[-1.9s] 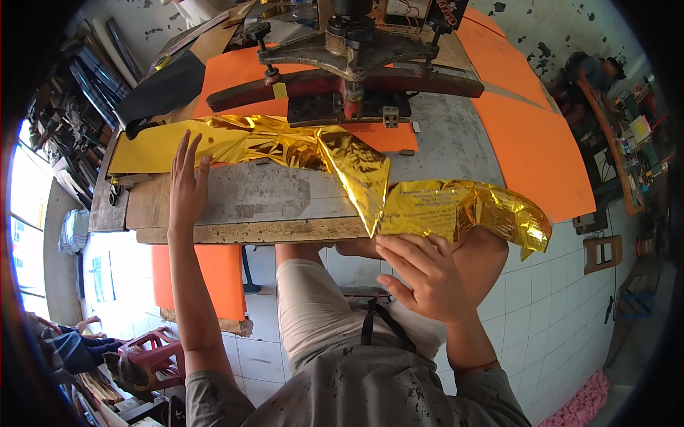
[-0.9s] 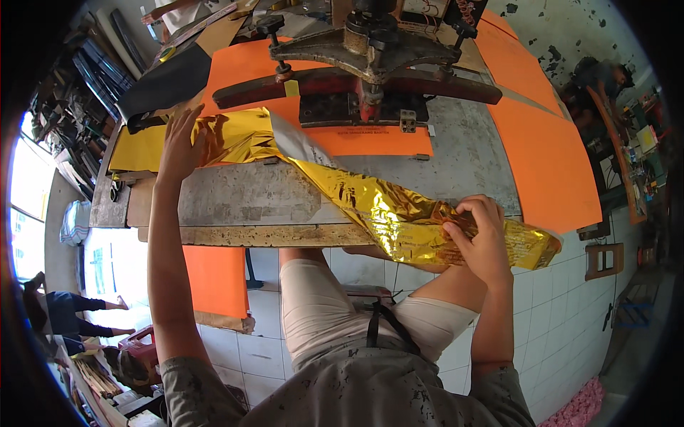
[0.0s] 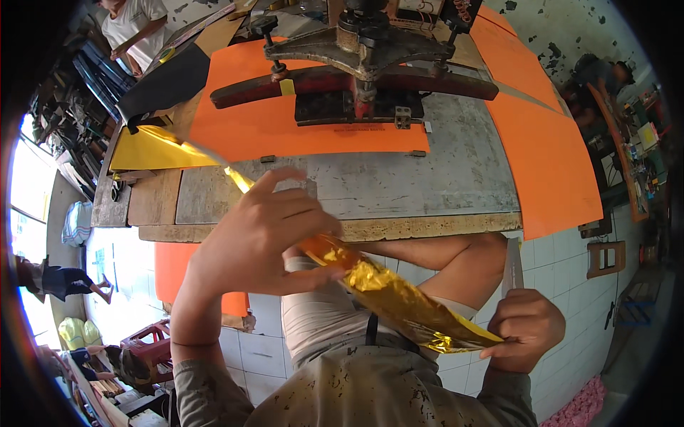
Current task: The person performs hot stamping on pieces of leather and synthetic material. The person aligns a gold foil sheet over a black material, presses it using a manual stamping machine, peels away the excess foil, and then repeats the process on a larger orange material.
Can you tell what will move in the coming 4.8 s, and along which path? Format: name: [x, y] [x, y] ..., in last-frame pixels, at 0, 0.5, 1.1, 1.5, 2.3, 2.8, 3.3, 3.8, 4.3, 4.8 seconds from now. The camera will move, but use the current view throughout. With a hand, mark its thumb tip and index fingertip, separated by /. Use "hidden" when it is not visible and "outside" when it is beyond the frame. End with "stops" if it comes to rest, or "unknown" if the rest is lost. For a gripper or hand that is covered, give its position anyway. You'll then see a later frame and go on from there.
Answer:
long gold foil strip: [326, 251] [300, 313] [399, 251] [384, 221] [375, 218] [383, 213] [374, 204] [380, 200] [379, 204] [389, 204]
left hand: [331, 257]/[338, 230] [274, 311]/[263, 301] [378, 252]/[367, 246] [363, 209]/[359, 202] [352, 196]/[358, 183] [356, 191]/[360, 172] [354, 188]/[358, 172] unknown
right hand: [481, 361]/[504, 339] [538, 282]/[541, 272] [514, 114]/[521, 120] [482, 86]/[480, 85] [456, 72]/[460, 76] [455, 68]/[454, 64] [500, 111]/[500, 109] [453, 113]/[454, 99] [464, 106]/[470, 97] [456, 109]/[458, 92]

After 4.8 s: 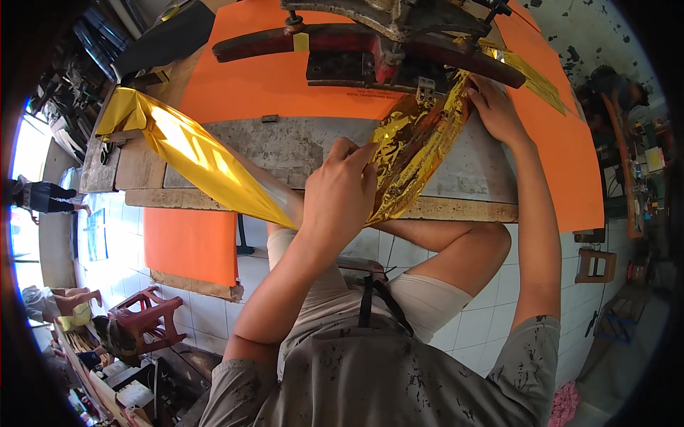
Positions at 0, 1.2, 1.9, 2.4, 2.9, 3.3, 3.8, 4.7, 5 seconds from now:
long gold foil strip: [393, 179] [404, 180] [411, 166] [412, 162] [412, 170] [357, 203] [355, 190] [355, 257] [341, 295]
left hand: [371, 165]/[372, 148] [380, 169]/[378, 154] [391, 170]/[392, 151] [390, 170]/[389, 154] [393, 174]/[389, 155] [344, 235]/[329, 201] [326, 258]/[328, 251] [326, 260]/[325, 252] [332, 276]/[346, 260]
right hand: [471, 90]/[474, 73] [470, 135]/[472, 110] [471, 118]/[470, 96] [471, 119]/[469, 95] [473, 128]/[472, 102] [478, 164]/[477, 137] [463, 151]/[454, 138] [453, 243]/[448, 236] [392, 319]/[390, 316]

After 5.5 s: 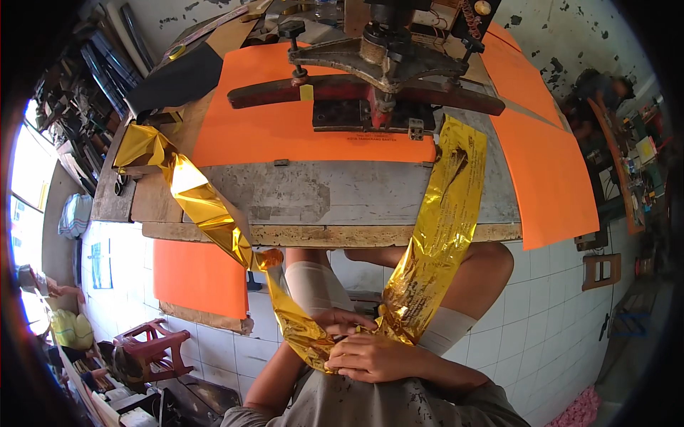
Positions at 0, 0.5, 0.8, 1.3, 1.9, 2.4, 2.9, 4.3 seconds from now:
long gold foil strip: [318, 347] [302, 358] [261, 342] [211, 354] [220, 306] stops
left hand: [354, 326]/[370, 328] [308, 347]/[322, 350] [235, 324]/[253, 327] [177, 329]/[184, 333] [129, 304]/[131, 294] [192, 171]/[184, 163] [204, 149]/[194, 155] [192, 132]/[198, 123]
right hand: [344, 374]/[328, 362] [375, 334]/[376, 309] [352, 361]/[339, 344] [380, 348]/[363, 324] [500, 237]/[492, 236] [451, 166]/[457, 153] [425, 135]/[430, 128] [412, 182]/[412, 169]

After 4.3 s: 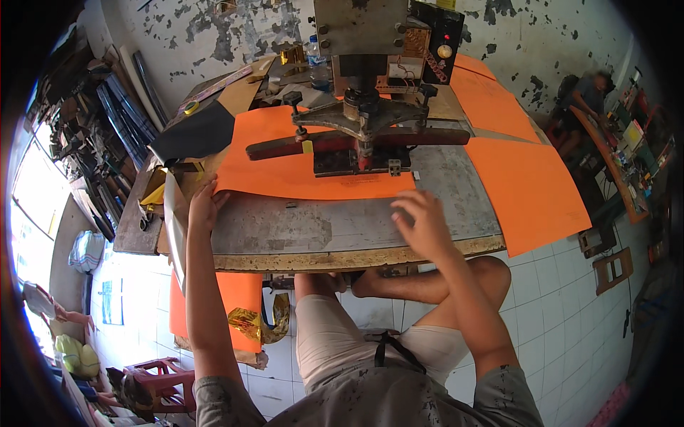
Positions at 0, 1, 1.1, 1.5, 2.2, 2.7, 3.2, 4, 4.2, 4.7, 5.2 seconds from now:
large orange sheet with gold stamped text: [303, 163] [304, 185] [304, 193] [312, 210] [310, 219] [312, 222] [314, 231] [311, 232] [330, 244] [501, 255] [524, 179]
left hand: [211, 181]/[216, 174] [192, 213]/[192, 208] [191, 224]/[189, 219] [249, 293]/[230, 286] [357, 287]/[371, 284] [355, 293]/[367, 293] [358, 318]/[366, 318] [221, 299]/[226, 299] [195, 311]/[211, 294] [444, 307]/[443, 282] [398, 333]/[411, 308]
right hand: [398, 214]/[397, 203] [358, 256]/[365, 229] [360, 272]/[367, 246] [388, 305]/[391, 287] [389, 298]/[386, 289] [427, 287]/[411, 292] [415, 289]/[413, 277] [421, 281]/[420, 259] [447, 310]/[445, 292] [596, 208]/[593, 200] [533, 206]/[542, 190]

